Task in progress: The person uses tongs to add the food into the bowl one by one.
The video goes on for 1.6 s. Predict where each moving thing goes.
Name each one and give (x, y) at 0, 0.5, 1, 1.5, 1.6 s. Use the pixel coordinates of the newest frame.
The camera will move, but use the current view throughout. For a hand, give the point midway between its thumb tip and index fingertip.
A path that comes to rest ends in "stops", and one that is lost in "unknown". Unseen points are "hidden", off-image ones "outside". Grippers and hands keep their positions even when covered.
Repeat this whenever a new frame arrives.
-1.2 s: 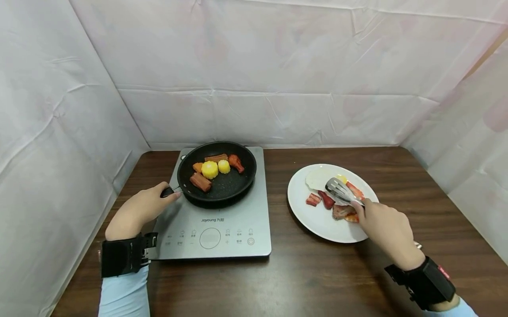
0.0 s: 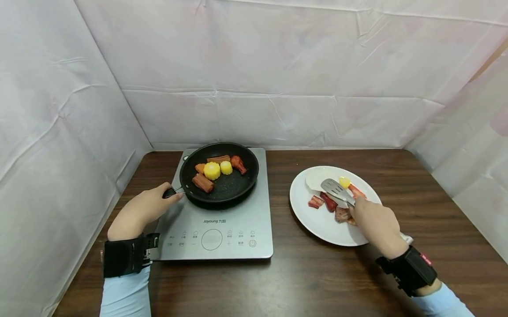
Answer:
metal tongs: (348, 198) (344, 191) (331, 183) (306, 177) (299, 175)
flat white egg piece: (320, 180) (313, 173) (299, 162) (271, 159) (265, 158)
right hand: (359, 214) (352, 207) (339, 198) (314, 188) (309, 186)

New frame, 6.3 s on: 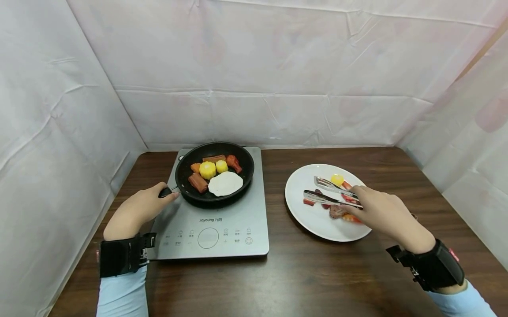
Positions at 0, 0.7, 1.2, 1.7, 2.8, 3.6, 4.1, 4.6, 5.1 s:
metal tongs: (346, 198) (353, 203) (353, 204) (352, 202) (343, 188) (300, 173) (257, 176) (234, 185) (231, 190)
dark red meat piece: (323, 200) (323, 200) (320, 195) (319, 193) (312, 175) (269, 160) (225, 169) (204, 184) (201, 190)
right hand: (347, 205) (357, 210) (354, 209) (353, 207) (347, 197) (306, 182) (263, 183) (240, 192) (235, 196)

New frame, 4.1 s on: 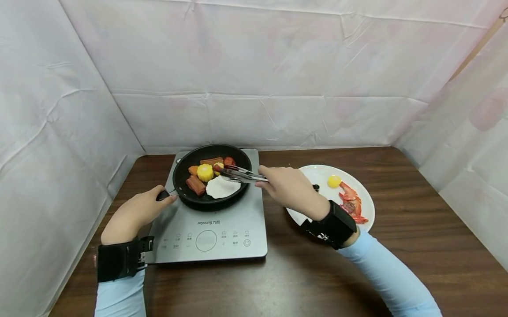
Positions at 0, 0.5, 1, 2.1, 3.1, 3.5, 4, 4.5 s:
metal tongs: (254, 178) (232, 187) (229, 192) (237, 194) (295, 190) (339, 180) (354, 182) (355, 184)
dark red meat piece: (222, 171) (202, 186) (199, 193) stops
right hand: (260, 184) (238, 194) (233, 197) (242, 202) (297, 197) (338, 182) (357, 185) (356, 188)

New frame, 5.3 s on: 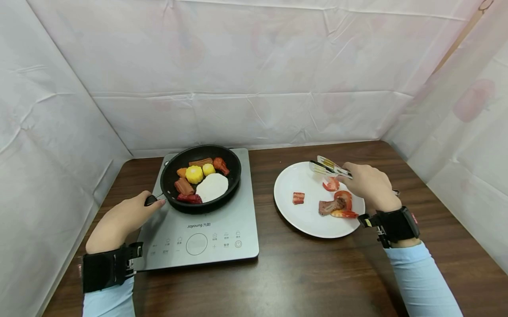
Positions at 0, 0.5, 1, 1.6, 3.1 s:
metal tongs: (341, 173) (340, 172) (338, 172) (334, 167) (255, 164)
round yellow egg yolk: (321, 169) (320, 168) (316, 169) (311, 162) (231, 162)
right hand: (341, 174) (340, 175) (338, 174) (333, 170) (255, 167)

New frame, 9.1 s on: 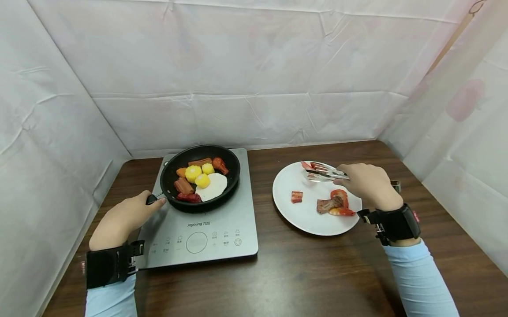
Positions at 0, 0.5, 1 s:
metal tongs: (337, 175) (318, 167) (288, 160)
pink shrimp: (312, 170) (293, 161) (263, 150)
right hand: (336, 178) (318, 171) (290, 162)

